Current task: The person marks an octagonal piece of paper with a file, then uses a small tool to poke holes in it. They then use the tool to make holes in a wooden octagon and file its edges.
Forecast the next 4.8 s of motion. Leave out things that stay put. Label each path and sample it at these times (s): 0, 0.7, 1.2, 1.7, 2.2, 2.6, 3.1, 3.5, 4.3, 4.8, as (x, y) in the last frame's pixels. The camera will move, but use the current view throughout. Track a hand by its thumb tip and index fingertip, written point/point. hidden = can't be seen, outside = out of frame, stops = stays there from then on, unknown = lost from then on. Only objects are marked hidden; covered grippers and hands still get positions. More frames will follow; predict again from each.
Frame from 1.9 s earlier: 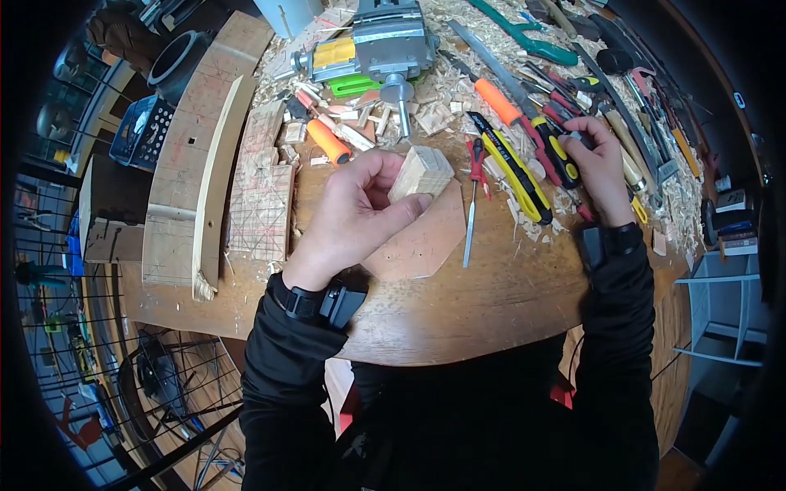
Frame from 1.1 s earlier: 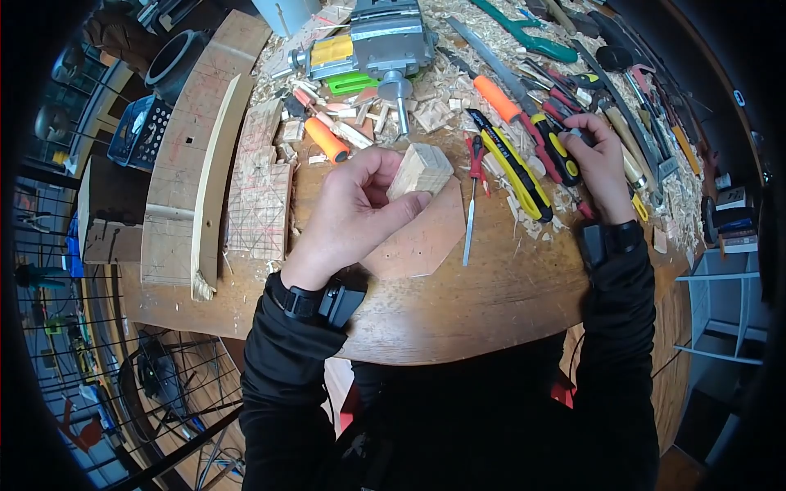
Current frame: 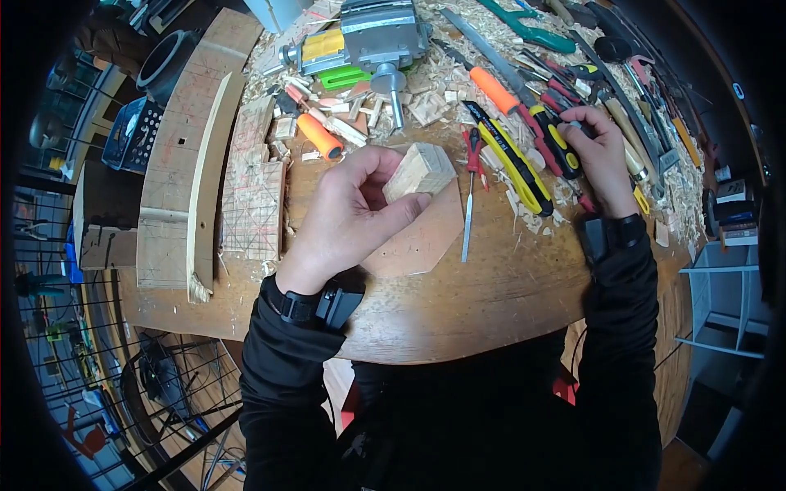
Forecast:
right hand: (561, 126)/(561, 118) (561, 127)/(561, 119) (560, 127)/(560, 119) (561, 128)/(561, 120) (560, 127)/(560, 119) (561, 127)/(560, 120) (559, 129)/(559, 119) (558, 131)/(557, 122) (552, 143)/(553, 128) (555, 141)/(555, 126)

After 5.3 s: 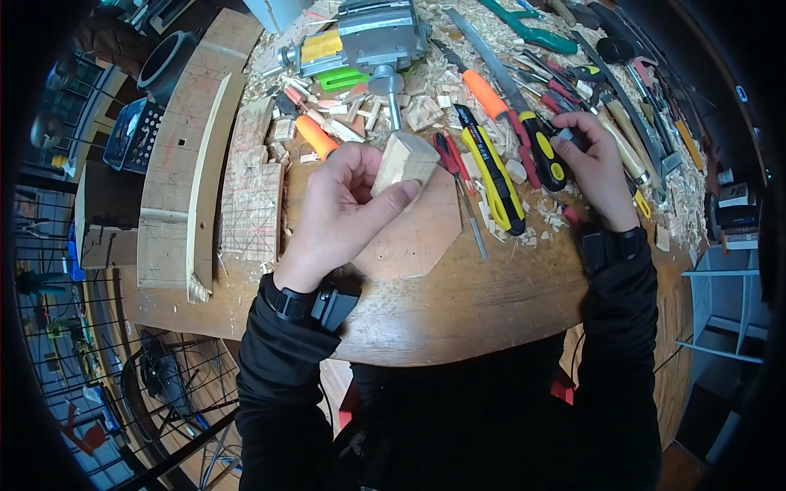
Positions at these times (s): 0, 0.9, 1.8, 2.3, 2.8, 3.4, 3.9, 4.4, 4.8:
small faceted wooden block: (405, 164) (361, 148) (346, 155) (347, 159) (350, 159) (350, 162) (347, 164) (350, 169) (350, 174)
red-handled needle file: (570, 214) (570, 214) (570, 214) (570, 214) (589, 219) (610, 227) (563, 168) (487, 187) (474, 189)
left hand: (409, 192)/(394, 172) (392, 173)/(370, 132) (383, 179)/(366, 141) (382, 178)/(372, 145) (386, 179)/(375, 147) (387, 177)/(372, 148) (391, 184)/(369, 145) (390, 199)/(369, 155) (391, 208)/(376, 162)
right hand: (555, 143)/(555, 127) (556, 142)/(557, 125) (575, 122)/(577, 108) (556, 135)/(562, 118) (573, 225)/(579, 209) (610, 236)/(609, 225) (562, 178)/(559, 160) (508, 209)/(499, 183) (498, 212)/(487, 183)

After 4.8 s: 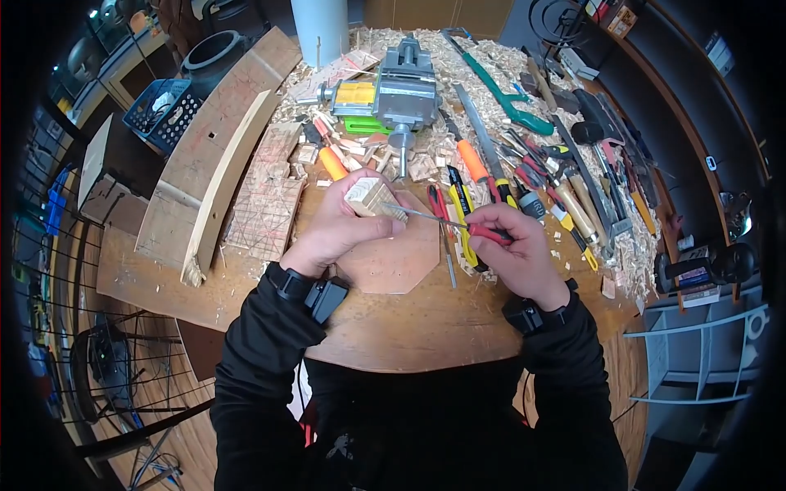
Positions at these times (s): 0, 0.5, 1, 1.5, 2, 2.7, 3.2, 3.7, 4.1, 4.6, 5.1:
small faceted wooden block: (373, 199) (375, 195) (390, 184) (383, 186) (348, 168) (316, 162) (320, 178) stops
red-handled needle file: (459, 225) (454, 211) (468, 202) (465, 209) (465, 212) (462, 216) (463, 215) (461, 216) (461, 218) stops
left hand: (399, 229)/(393, 195) (399, 225)/(393, 189) (403, 217)/(396, 179) (406, 218)/(390, 177) (374, 179)/(357, 166) (343, 167)/(326, 152) (343, 172)/(331, 151) (359, 193)/(350, 174) (397, 249)/(406, 192) (398, 231)/(390, 185) (393, 232)/(384, 194)
right hand: (474, 243)/(468, 222) (471, 220)/(464, 214) (485, 213)/(477, 209) (481, 220)/(474, 211) (478, 225)/(473, 211) (478, 225)/(476, 212) (478, 224)/(475, 212) (477, 225)/(473, 213) stops

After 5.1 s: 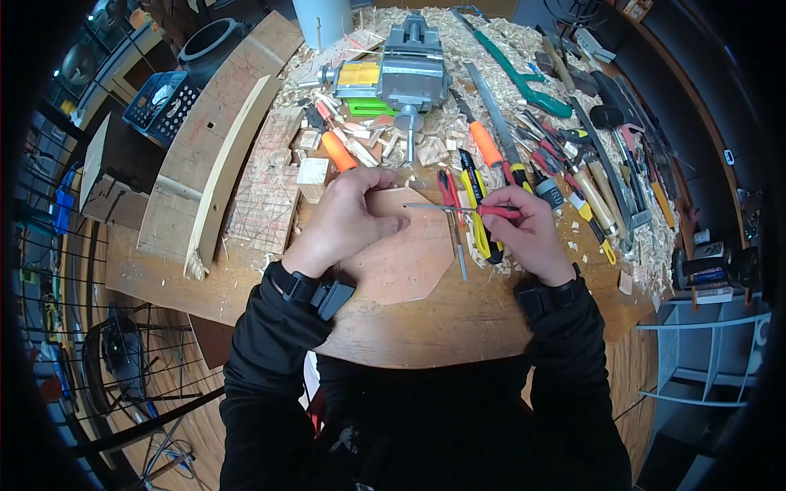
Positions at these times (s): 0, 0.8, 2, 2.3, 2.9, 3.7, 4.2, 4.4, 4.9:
thin octagonal wooden board: (395, 244) (398, 255) (391, 181) stops
left hand: (399, 222)/(389, 180) (387, 205)/(391, 176) (344, 154)/(327, 127) (371, 165)/(362, 134) (378, 175)/(365, 134) (389, 181)/(366, 131) stops

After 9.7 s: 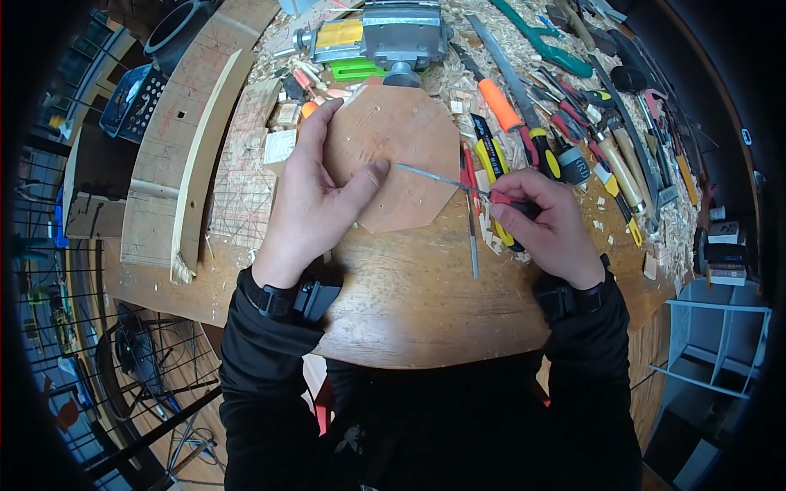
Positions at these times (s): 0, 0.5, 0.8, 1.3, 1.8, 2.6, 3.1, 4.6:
thin octagonal wooden board: (392, 157) (392, 157) (392, 158) (391, 158) (395, 156) (396, 157) (396, 156) (416, 156)
red-handled needle file: (475, 191) (473, 192) (473, 195) (467, 201) (421, 259) (421, 259) (419, 270) (483, 200)
left hand: (382, 166)/(344, 107) (385, 167)/(343, 106) (384, 168)/(341, 106) (386, 167)/(343, 104) (390, 167)/(350, 104) (383, 160)/(350, 104) (376, 157)/(349, 102) (369, 145)/(380, 122)
right hand: (496, 208)/(495, 193) (495, 213)/(497, 195) (494, 217)/(496, 199) (494, 226)/(496, 208) (494, 230)/(494, 208) (498, 215)/(503, 203) (433, 322)/(436, 300) (497, 215)/(500, 201)

